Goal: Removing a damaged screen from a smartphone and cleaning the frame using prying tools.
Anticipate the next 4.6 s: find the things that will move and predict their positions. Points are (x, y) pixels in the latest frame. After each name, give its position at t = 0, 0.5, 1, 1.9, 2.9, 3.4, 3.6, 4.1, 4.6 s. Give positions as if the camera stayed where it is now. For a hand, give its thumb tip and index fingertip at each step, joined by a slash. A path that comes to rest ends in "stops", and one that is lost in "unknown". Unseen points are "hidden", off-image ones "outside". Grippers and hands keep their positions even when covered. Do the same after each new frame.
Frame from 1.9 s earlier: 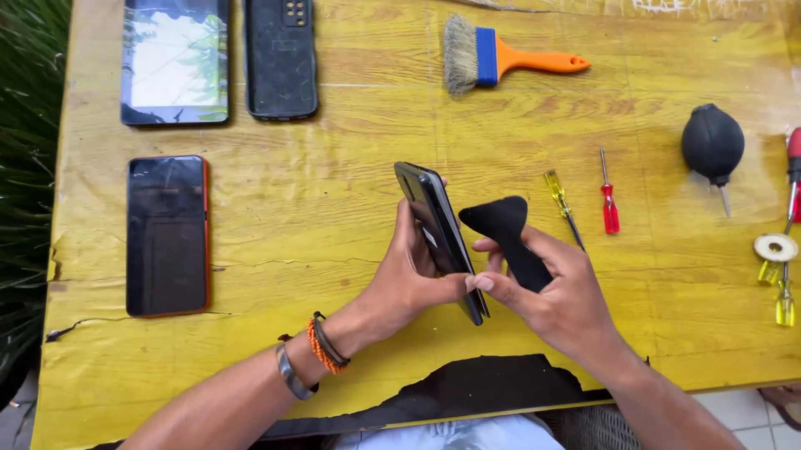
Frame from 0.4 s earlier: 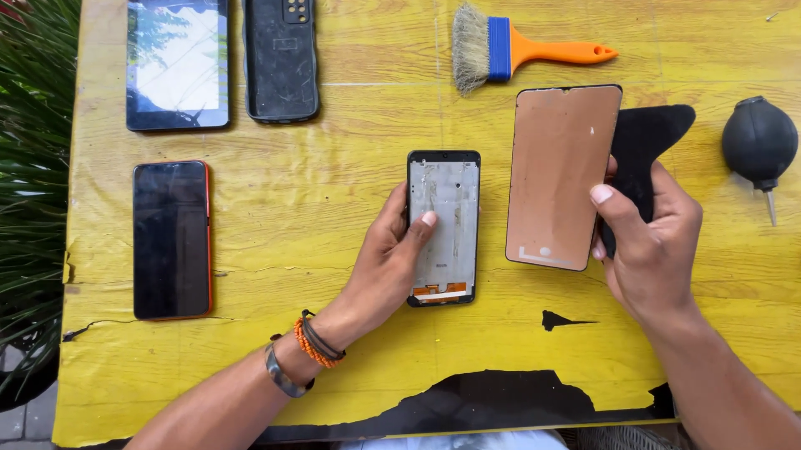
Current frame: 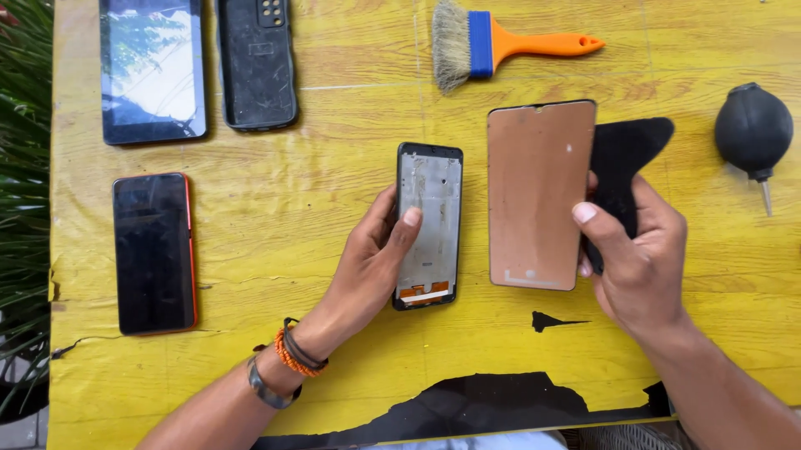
black Samsung smartphone body: (428, 226) (437, 241) (410, 186) stops
copper-backed phone screen panel: (541, 195) (559, 186) (566, 183) (442, 260) (435, 276) (439, 281) (439, 280) (441, 283) (382, 230)
black flat prying tool: (621, 169) (643, 159) (651, 157) (517, 225) (519, 220) (538, 216) (501, 243) (544, 222) (607, 199)
left hand: (415, 209)/(434, 185) (400, 222)/(407, 182) (429, 343)/(447, 245) (435, 255)/(442, 226) (433, 269)/(458, 236) (436, 279)/(450, 261) (433, 275)/(448, 256) (439, 279)/(448, 272) (364, 223)/(391, 171)
right hand: (580, 205)/(585, 197) (601, 198)/(605, 191) (607, 194)/(612, 190) (481, 269)/(507, 263) (514, 244)/(521, 242) (528, 238)/(538, 238) (503, 262)/(516, 250) (535, 238)/(544, 245) (593, 216)/(606, 223)

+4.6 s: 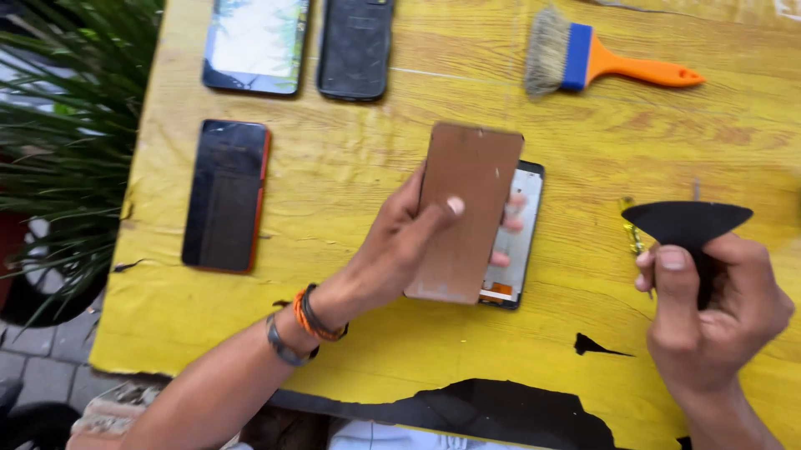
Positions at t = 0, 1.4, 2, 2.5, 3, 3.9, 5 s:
black Samsung smartphone body: (516, 235) (516, 235) (511, 218) (504, 220) (531, 196) (526, 238) (505, 229)
copper-backed phone screen panel: (464, 214) (320, 215) stops
black flat prying tool: (687, 234) (727, 212) (751, 205) (765, 201) (754, 191) (754, 191) (681, 255)
left hand: (461, 201)/(487, 159) (512, 298)/(477, 192) (510, 257)/(493, 165) (490, 279)/(488, 174) (489, 212)/(522, 179) (521, 257)/(537, 226) (515, 228)/(506, 205)
right hand: (675, 245)/(687, 256) (729, 231)/(737, 245) outside (786, 224)/(796, 203) (750, 210)/(766, 202) (780, 198)/(791, 183) (681, 261)/(657, 238)

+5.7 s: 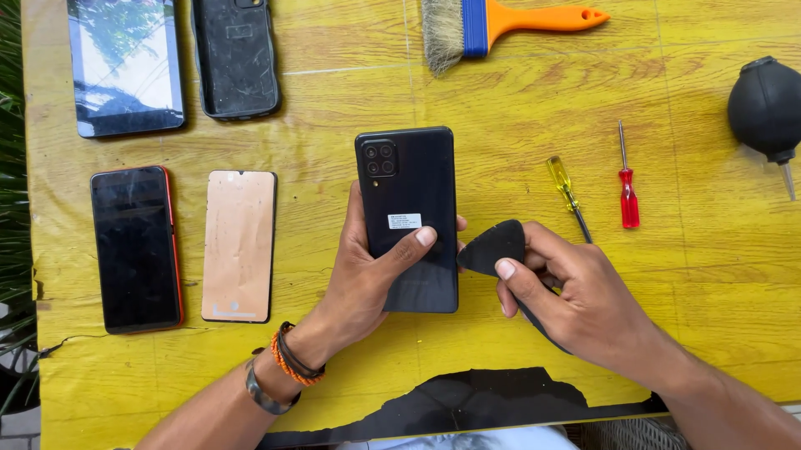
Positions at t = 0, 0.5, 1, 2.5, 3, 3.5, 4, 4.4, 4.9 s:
black Samsung smartphone body: (409, 219) (404, 216) (400, 214) (403, 214) (385, 208) (378, 204) (366, 202) (364, 201) (385, 209)
black flat prying tool: (503, 254) (501, 250) (496, 251) (481, 257) (498, 258) (490, 268) (487, 271) (487, 271) (501, 262)
left hand: (431, 231)/(411, 191) (430, 229)/(407, 194) (426, 224)/(398, 194) (428, 226)/(398, 203) (417, 221)/(383, 192) (411, 215)/(380, 185) (400, 210)/(363, 184) (397, 208)/(358, 185) (419, 221)/(383, 200)
right hand: (498, 268)/(485, 266) (496, 262)/(488, 261) (492, 264)/(492, 268) (475, 272)/(469, 275) (476, 270)/(470, 260) (467, 280)/(468, 275) (465, 281)/(460, 278) (465, 282)/(459, 274) (476, 272)/(462, 263)

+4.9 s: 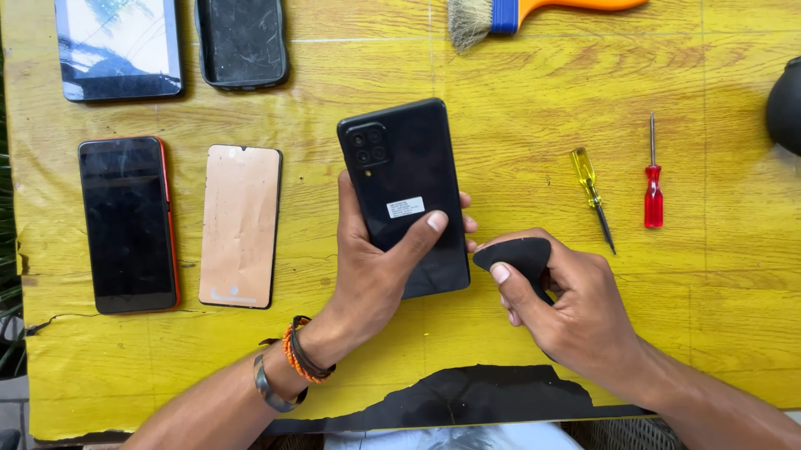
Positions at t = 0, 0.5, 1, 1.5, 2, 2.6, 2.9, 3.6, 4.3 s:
black Samsung smartphone body: (405, 199) (419, 206) (422, 207) (420, 207) (433, 210) (429, 213) (430, 214) (440, 228) (454, 233)
black flat prying tool: (523, 260) (520, 257) (513, 260) (518, 255) (514, 260) (517, 254) (532, 260) (563, 272) (557, 263)
left hand: (443, 214)/(403, 188) (457, 225)/(417, 192) (458, 232)/(415, 206) (456, 229)/(422, 194) (460, 243)/(411, 226) (461, 240)/(418, 210) (467, 234)/(427, 199) (459, 239)/(452, 197) (480, 260)/(448, 198)
right hand: (497, 270)/(482, 259) (494, 267)/(485, 258) (489, 264)/(482, 246) (493, 260)/(485, 249) (493, 259)/(482, 247) (489, 259)/(479, 246) (502, 266)/(496, 262) (543, 257)/(521, 231) (520, 266)/(518, 263)

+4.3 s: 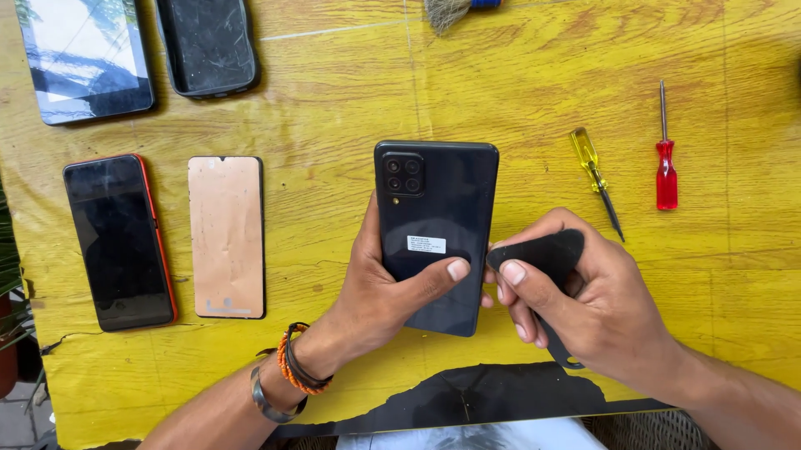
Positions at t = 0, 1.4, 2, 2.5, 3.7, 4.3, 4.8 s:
black Samsung smartphone body: (436, 235) (435, 241) (429, 232) (430, 233) (425, 229) (371, 201) (440, 236)
black flat prying tool: (547, 262) (540, 264) (537, 266) (536, 264) (503, 246) (470, 278) (517, 223)
left hand: (463, 264)/(429, 198) (468, 270)/(436, 221) (458, 256)/(423, 207) (461, 258)/(425, 213) (456, 250)/(424, 205) (399, 204)/(380, 166) (462, 264)/(438, 208)
right hand: (506, 269)/(507, 263) (502, 271)/(502, 270) (497, 269)/(497, 259) (494, 265)/(502, 261) (487, 265)/(499, 262) (462, 292)/(473, 283) (507, 245)/(510, 212)

